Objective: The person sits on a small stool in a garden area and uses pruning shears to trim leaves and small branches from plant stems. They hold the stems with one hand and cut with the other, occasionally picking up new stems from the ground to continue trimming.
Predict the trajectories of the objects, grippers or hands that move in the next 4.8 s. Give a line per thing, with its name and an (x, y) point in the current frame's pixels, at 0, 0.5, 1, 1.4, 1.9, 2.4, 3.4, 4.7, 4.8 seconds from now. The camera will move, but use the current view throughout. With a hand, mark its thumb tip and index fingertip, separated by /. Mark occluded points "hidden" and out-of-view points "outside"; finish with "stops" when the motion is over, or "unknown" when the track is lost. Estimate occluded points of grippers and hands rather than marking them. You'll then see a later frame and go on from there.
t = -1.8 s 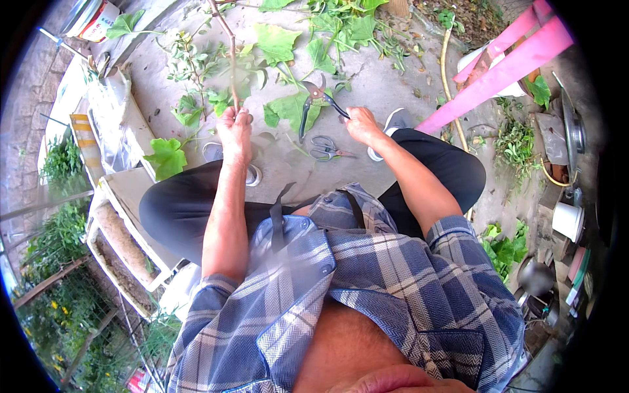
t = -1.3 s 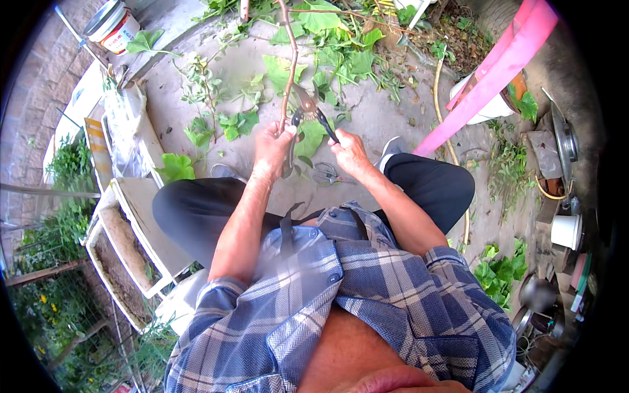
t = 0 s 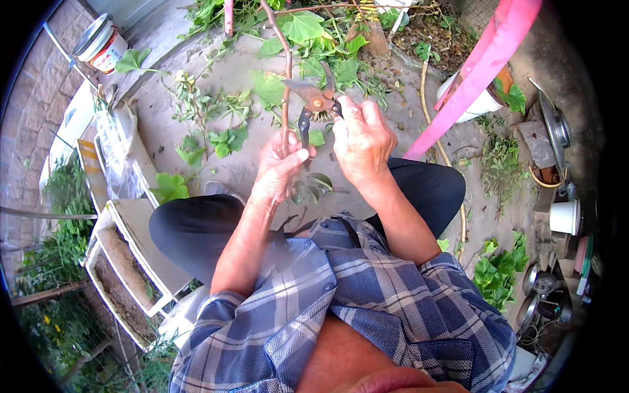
black-handled pruning shears: (317, 108) (317, 101) (306, 109) (308, 138) (354, 129) (358, 62) (355, 92) (363, 87) (353, 98)
thick bare brown branch: (288, 81) (279, 80) (270, 64) (288, 73) (281, 62) (327, 78) (325, 100) (320, 123) (315, 117)
long thin shoot with a few leaves: (349, 6) hidden hidden hidden hidden (458, 50) (445, 106) (385, 140) (385, 140)
left hand: (305, 152)/(294, 142) (304, 145)/(291, 140) (304, 146)/(295, 138) (313, 149)/(305, 141) (281, 144)/(284, 152) (296, 166)/(295, 170) (293, 171)/(284, 179) (283, 176)/(272, 182) (280, 175)/(269, 183)
right hand: (343, 118)/(344, 99) (337, 115)/(346, 93) (289, 136)/(309, 116) (304, 137)/(297, 144) (343, 140)/(342, 125) (351, 78)/(346, 66) (343, 104)/(342, 97) (354, 93)/(356, 96) (342, 106)/(343, 109)

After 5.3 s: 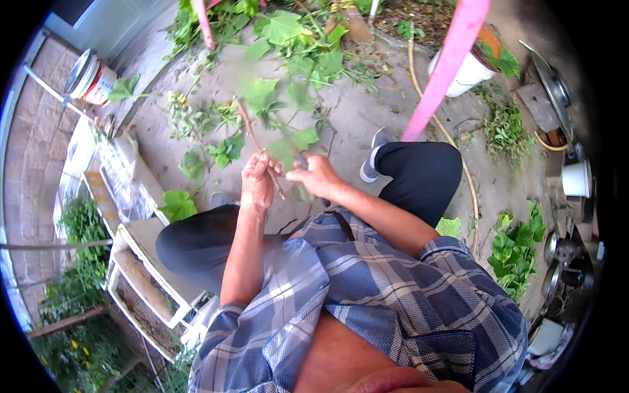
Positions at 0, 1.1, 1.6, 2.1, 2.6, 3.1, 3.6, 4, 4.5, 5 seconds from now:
black-handled pruning shears: (304, 165) (474, 214) (535, 182) (524, 130) (407, 90) (437, 79) (453, 91) (459, 96) (455, 96) (406, 99)
thick bare brown branch: (258, 145) (527, 160) (549, 143) hidden hidden hidden hidden hidden hidden hidden
long thin shoot with a few leaves: (381, 128) (381, 128) (381, 128) (381, 128) (381, 128) (381, 128) (381, 128) (381, 128) (385, 138) (357, 101)
short bent brown twig: (331, 143) (331, 143) (331, 143) (331, 143) (331, 143) (331, 143) (331, 146) (348, 115) (363, 108) (334, 55)
left hand: (266, 154)/(268, 158) (431, 144)/(437, 115) (268, 168)/(264, 163) (273, 163)/(270, 164) (312, 176)/(308, 177) (323, 168)/(323, 168) (323, 159)/(322, 158) (357, 133)/(354, 133) (377, 128)/(379, 128) (353, 79)/(356, 76)
right hand: (289, 175)/(300, 171) (458, 214)/(467, 205) (536, 172)/(532, 174) (521, 125)/(515, 116) (405, 101)/(394, 90) (440, 80)/(438, 75) (457, 90)/(451, 92) (461, 94)/(458, 97) (462, 99)/(449, 97) (390, 106)/(396, 103)

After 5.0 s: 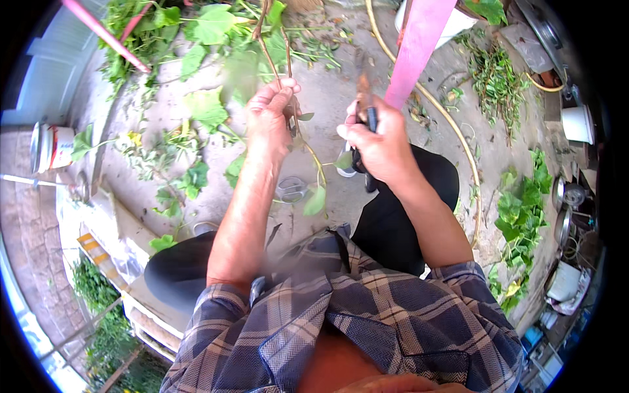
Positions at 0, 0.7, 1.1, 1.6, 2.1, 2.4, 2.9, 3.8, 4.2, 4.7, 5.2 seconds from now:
black-handled pruning shears: (366, 110) (287, 197) (270, 210) (539, 187) (525, 121) (440, 148) (292, 170) (262, 178) (255, 203) stops
long thin shoot with a few leaves: (297, 128) (247, 206) (256, 215) (515, 199) hidden hidden hidden hidden hidden hidden hidden
short bent brown twig: (265, 54) (209, 127) (234, 151) (532, 160) hidden hidden hidden hidden hidden hidden hidden
branch with many small oval leaves: (152, 157) (152, 157) (152, 157) (152, 157) (152, 157) (152, 157) (152, 157) (134, 144) (126, 138) (156, 138) (172, 138)
left hand: (289, 88)/(294, 82) (250, 201)/(251, 187) (262, 242)/(266, 232) (238, 202)/(240, 190) (175, 182)/(171, 172) (106, 224)/(107, 220) (182, 210)/(184, 208) (146, 172)/(148, 164) (142, 179)/(143, 169) (193, 173)/(195, 166) (203, 173)/(205, 167)
right hand: (342, 127)/(352, 118) (268, 218)/(274, 208) (261, 220)/(265, 204) (525, 182)/(522, 180) (530, 98)/(529, 103) (432, 153)/(426, 121) (290, 185)/(288, 178) (261, 195)/(257, 183) (256, 221)/(253, 211) (260, 222)/(258, 206) (255, 220)/(254, 208)

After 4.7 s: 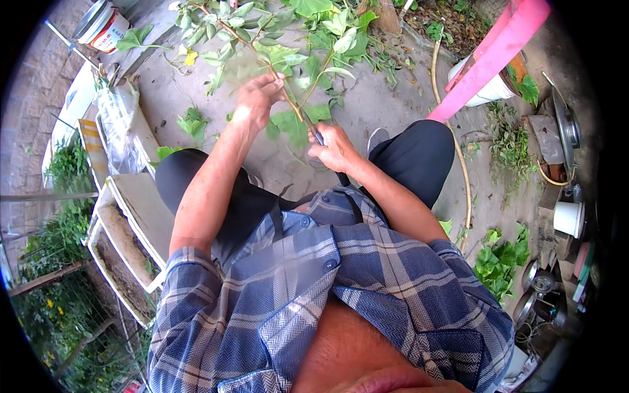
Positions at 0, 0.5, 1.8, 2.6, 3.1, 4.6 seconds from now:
black-handled pruning shears: (316, 134) (312, 133) (364, 132) (346, 137) (351, 129) (381, 96)
branch with many small oval leaves: (251, 44) (262, 53) (325, 34) (350, 65) (357, 67) (352, 73)
left hand: (282, 80)/(284, 77) (285, 87)/(289, 84) (311, 89)/(313, 91) (327, 109)/(329, 116) (331, 117)/(333, 123) (308, 129)/(300, 133)
right hand: (312, 150)/(315, 138) (309, 146)/(312, 138) (357, 136)/(354, 132) (337, 131)/(334, 132) (340, 133)/(339, 136) (369, 87)/(372, 91)

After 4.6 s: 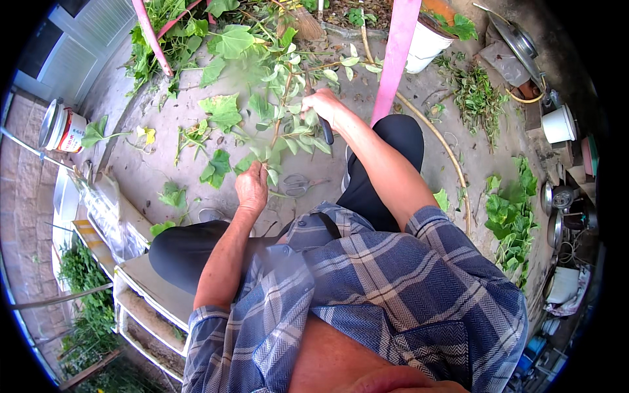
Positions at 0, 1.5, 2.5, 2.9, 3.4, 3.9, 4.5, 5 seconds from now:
black-handled pruning shears: (316, 108) (300, 111) (303, 125) (313, 117) (301, 104) (395, 143) (476, 192) (493, 116)
branch with many small oval leaves: (285, 98) (263, 113) (272, 131) (258, 132) (258, 123) (291, 116) (501, 133) (517, 112)
left hand: (266, 166)/(261, 172) (240, 173)/(235, 179) (244, 178)/(238, 182) (236, 174)/(230, 177) (191, 140)/(185, 143) (189, 74)/(173, 84) (214, 138)/(205, 129) (250, 144)/(241, 139)
right hand: (302, 105)/(306, 107) (289, 115)/(289, 115) (292, 127)/(296, 128) (301, 119)/(304, 122) (316, 105)/(310, 95) (336, 168)/(326, 151) (491, 179)/(489, 174) (505, 102)/(503, 103)

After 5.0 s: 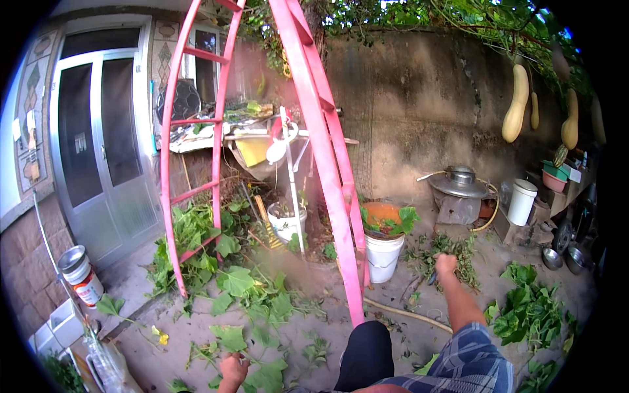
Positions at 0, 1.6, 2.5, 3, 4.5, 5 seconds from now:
black-handled pruning shears: (436, 273) (312, 339) (319, 352) (306, 356) (433, 221) (384, 262)
bunch of small leafy sprigs: (316, 349) (316, 349) (307, 354) (301, 354) (408, 216) hidden
left hand: (250, 362)/(242, 358) (287, 382)/(285, 385) outside/(287, 392) (263, 365)/(259, 367) outside outside
right hand: (439, 256)/(440, 258) (307, 352)/(307, 345) (311, 358)/(323, 357) (307, 363)/(311, 359) (432, 216)/(430, 202) (378, 271)/(381, 254)

